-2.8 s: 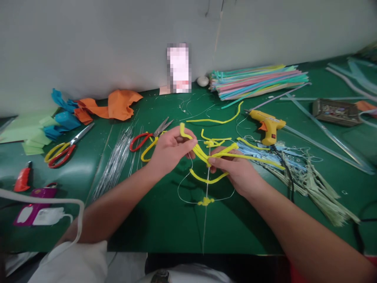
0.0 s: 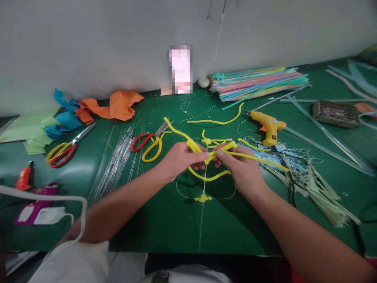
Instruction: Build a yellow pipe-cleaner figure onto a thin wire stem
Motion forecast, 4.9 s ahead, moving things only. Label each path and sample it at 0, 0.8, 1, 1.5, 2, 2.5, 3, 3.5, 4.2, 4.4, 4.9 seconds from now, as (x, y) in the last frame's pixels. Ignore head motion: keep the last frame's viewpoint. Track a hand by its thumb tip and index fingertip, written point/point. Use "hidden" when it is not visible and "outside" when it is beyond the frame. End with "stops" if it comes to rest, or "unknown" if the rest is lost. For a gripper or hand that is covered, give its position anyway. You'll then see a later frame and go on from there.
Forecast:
yellow pipe-cleaner figure on wire stem: (207, 162) (199, 158) (202, 164) (205, 166) (201, 160) stops
left hand: (211, 155)/(207, 157) (204, 149)/(200, 156) (210, 158)/(204, 161) (211, 161)/(206, 163) (207, 154)/(200, 155) (209, 156)/(202, 159) stops
right hand: (215, 151)/(215, 154) (226, 150)/(226, 148) (231, 148)/(231, 149) (234, 147)/(237, 150) (233, 145)/(232, 158) (217, 158)/(209, 147) (225, 153)/(222, 146) (227, 144)/(229, 139) (228, 144)/(230, 142) (227, 144)/(230, 144) (227, 143)/(231, 145)

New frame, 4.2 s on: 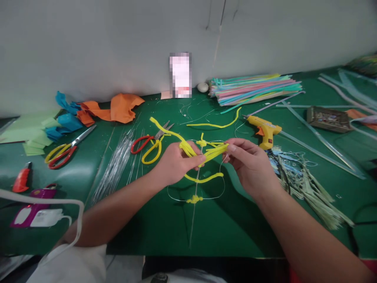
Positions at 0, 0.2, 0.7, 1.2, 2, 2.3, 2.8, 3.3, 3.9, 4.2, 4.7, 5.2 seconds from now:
left hand: (207, 158)/(200, 158) (209, 159)/(201, 160) (208, 158)/(201, 159) (211, 160)/(204, 162) (212, 160)/(203, 160) (212, 162)/(205, 161) (210, 157)/(207, 159) (213, 161)/(208, 163) (211, 162)/(207, 166) (211, 162)/(206, 165) (207, 154)/(201, 157) (201, 142)/(194, 143)
right hand: (226, 147)/(227, 145) (224, 147)/(228, 147) (225, 146)/(228, 148) (215, 159)/(215, 150) (225, 145)/(224, 148) (224, 144)/(225, 149) (230, 150)/(222, 142) (236, 149)/(236, 137) (220, 161)/(213, 153) (219, 161)/(215, 162) (215, 155)/(213, 152) (215, 155)/(215, 155)

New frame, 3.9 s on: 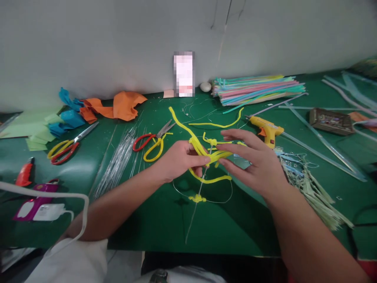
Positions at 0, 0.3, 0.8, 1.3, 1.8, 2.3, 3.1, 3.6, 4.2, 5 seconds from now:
yellow pipe-cleaner figure on wire stem: (207, 163) (206, 164) (206, 162) (206, 163) (172, 103) (207, 148) (208, 147) stops
left hand: (213, 160)/(209, 164) (213, 161)/(208, 164) (209, 153)/(203, 156) (204, 141)/(197, 141) (160, 118)/(155, 113) (204, 165)/(211, 165) (207, 169)/(211, 167) (206, 167)/(211, 163) (207, 165)/(208, 164) (205, 157)/(206, 159)
right hand: (222, 160)/(215, 152) (222, 160)/(217, 160) (217, 154)/(216, 151) (217, 154)/(217, 154) (230, 142)/(221, 146) (211, 156)/(212, 161) (213, 157)/(212, 158) (208, 158)/(211, 165) (206, 163)/(206, 166) (205, 164)/(207, 166)

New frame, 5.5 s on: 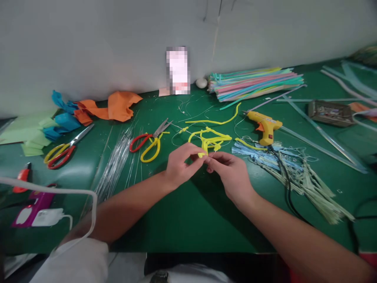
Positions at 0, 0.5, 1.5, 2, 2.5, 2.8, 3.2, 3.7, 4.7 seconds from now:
yellow pipe-cleaner figure on wire stem: (205, 141) (204, 140) (208, 132) (211, 134) (211, 134) (217, 133) stops
scissors with red and yellow handles: (151, 138) (151, 138) (154, 139) (153, 138) (151, 138) (147, 129) (176, 139) (191, 153) (185, 155)
left hand: (204, 156)/(207, 156) (205, 154)/(204, 156) (153, 151)/(150, 148) (155, 146)/(148, 137) (151, 149)/(144, 146) (150, 137)/(140, 133) (172, 152)/(172, 136) (183, 163)/(185, 148) (183, 159)/(177, 157)
right hand: (204, 159)/(206, 159) (204, 159)/(210, 163) (209, 157)/(212, 161) (213, 151)/(214, 155) (214, 149)/(216, 154) (220, 147)/(223, 151) (219, 146)/(221, 150) (216, 151)/(217, 152) (218, 149)/(219, 152)

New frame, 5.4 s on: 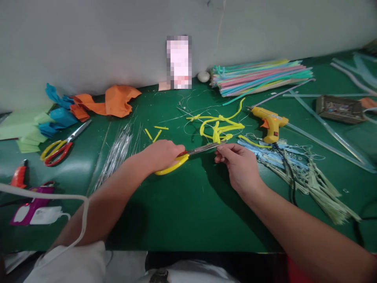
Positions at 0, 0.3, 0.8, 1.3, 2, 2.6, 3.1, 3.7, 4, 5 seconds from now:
yellow pipe-cleaner figure on wire stem: (217, 128) (216, 128) (219, 129) (220, 123) (199, 131) (194, 131) (192, 134) (199, 143) stops
scissors with red and yellow handles: (186, 154) (186, 154) (168, 135) (147, 130) stops
left hand: (183, 158)/(178, 159) (183, 157)/(178, 158) (167, 144)/(163, 140) (157, 134)/(140, 134) (205, 149)/(203, 149) (189, 143)/(191, 132) (196, 142)/(192, 145) (202, 153)/(199, 153) (202, 155)/(200, 151) (195, 155)/(206, 149)
right hand: (217, 147)/(219, 151) (218, 147)/(219, 151) (222, 146)/(226, 152) (222, 144)/(225, 147) (205, 158)/(204, 159) (215, 144)/(215, 149) (211, 149)/(214, 139) (207, 156)/(208, 148) (210, 155)/(213, 158) (208, 159)/(214, 165)

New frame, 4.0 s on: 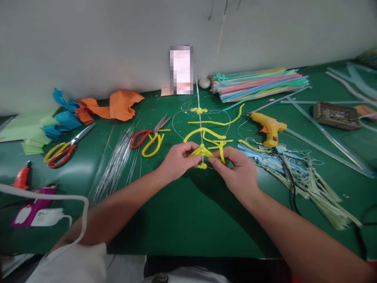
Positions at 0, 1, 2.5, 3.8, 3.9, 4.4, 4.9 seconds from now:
yellow pipe-cleaner figure on wire stem: (203, 147) (203, 147) (193, 140) (196, 142) (197, 142) (196, 142) (199, 141)
left hand: (204, 159)/(201, 155) (196, 159)/(207, 153) (189, 142)/(194, 138) (194, 152)/(199, 144) (194, 150)/(198, 146) (191, 150)/(202, 140) (200, 150)/(201, 152)
right hand: (211, 159)/(214, 162) (209, 162)/(215, 168) (210, 154)/(209, 157) (203, 162)/(207, 160) (203, 163)/(206, 161) (201, 164)/(206, 164) (206, 156)/(207, 160)

